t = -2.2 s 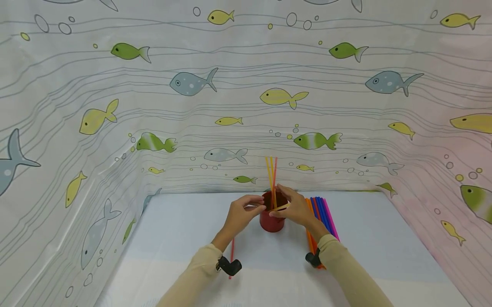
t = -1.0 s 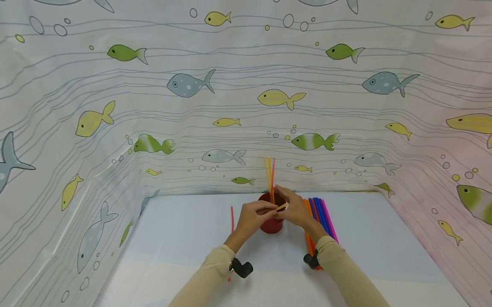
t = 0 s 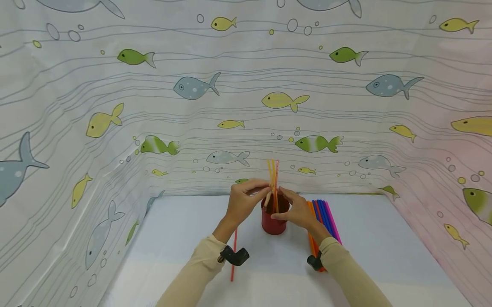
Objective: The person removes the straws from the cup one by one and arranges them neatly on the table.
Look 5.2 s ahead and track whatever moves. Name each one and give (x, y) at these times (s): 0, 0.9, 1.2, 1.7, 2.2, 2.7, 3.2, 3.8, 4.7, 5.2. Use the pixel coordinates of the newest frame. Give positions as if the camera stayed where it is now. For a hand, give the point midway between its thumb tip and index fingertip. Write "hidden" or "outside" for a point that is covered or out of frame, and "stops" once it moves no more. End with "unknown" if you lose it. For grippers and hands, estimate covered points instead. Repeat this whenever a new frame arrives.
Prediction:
yellow straw: (268, 196) (243, 201) (237, 213) (231, 227) (228, 233) (223, 234) (220, 234) (231, 245) stops
left hand: (266, 189) (238, 193) (233, 201) (227, 213) (225, 221) (224, 224) (225, 225) (225, 220) (259, 185) (267, 184)

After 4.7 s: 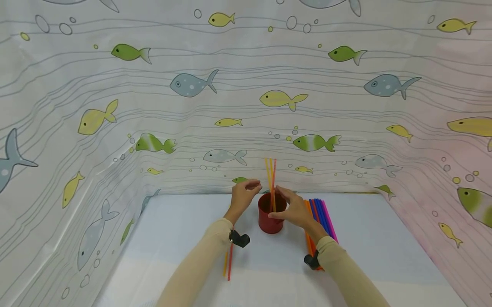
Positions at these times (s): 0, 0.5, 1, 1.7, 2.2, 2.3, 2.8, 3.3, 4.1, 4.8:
yellow straw: (270, 182) (270, 182) (270, 183) (262, 172) (246, 160) (242, 162) (227, 186) (223, 214) (221, 230) (220, 242)
left hand: (256, 185) (265, 183) (266, 183) (256, 163) (237, 148) (232, 151) (218, 174) (217, 197) (217, 218) (216, 220)

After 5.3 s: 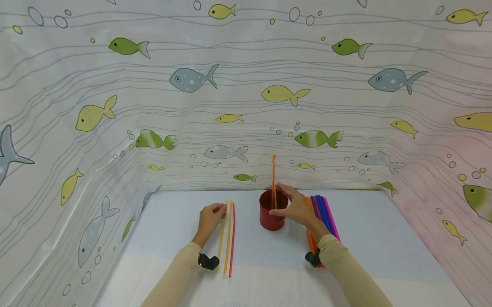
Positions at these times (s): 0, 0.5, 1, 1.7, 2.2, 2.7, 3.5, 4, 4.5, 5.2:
red straw: (273, 182) (273, 182) (273, 182) (274, 182) (272, 177) (267, 171) (265, 176) (253, 162) (227, 176) (218, 214)
left hand: (222, 207) (247, 184) (264, 182) (270, 184) (267, 176) (262, 170) (260, 174) (245, 155) (221, 168) (214, 201)

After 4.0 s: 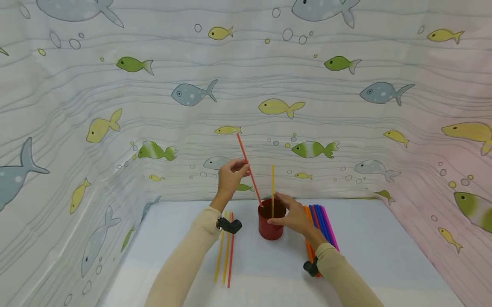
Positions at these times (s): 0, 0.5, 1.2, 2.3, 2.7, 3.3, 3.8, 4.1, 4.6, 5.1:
red straw: (250, 170) (226, 184) (218, 221) (213, 241) (213, 243) stops
left hand: (244, 164) (220, 177) (214, 210) (211, 230) (211, 230) (213, 221) (243, 189) (259, 186) (268, 187) (270, 184)

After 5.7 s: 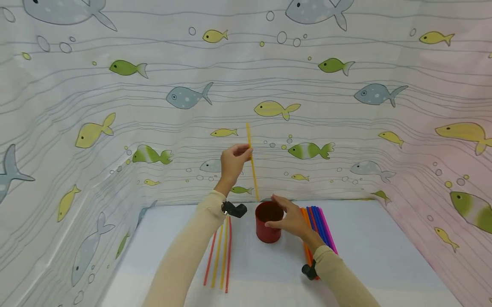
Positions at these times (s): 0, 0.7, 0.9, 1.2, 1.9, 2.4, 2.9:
yellow straw: (253, 162) (222, 184) (217, 193) (212, 216) (207, 237) (207, 242) (207, 245)
left hand: (247, 148) (214, 171) (211, 181) (207, 201) (204, 223) (205, 226) (207, 228)

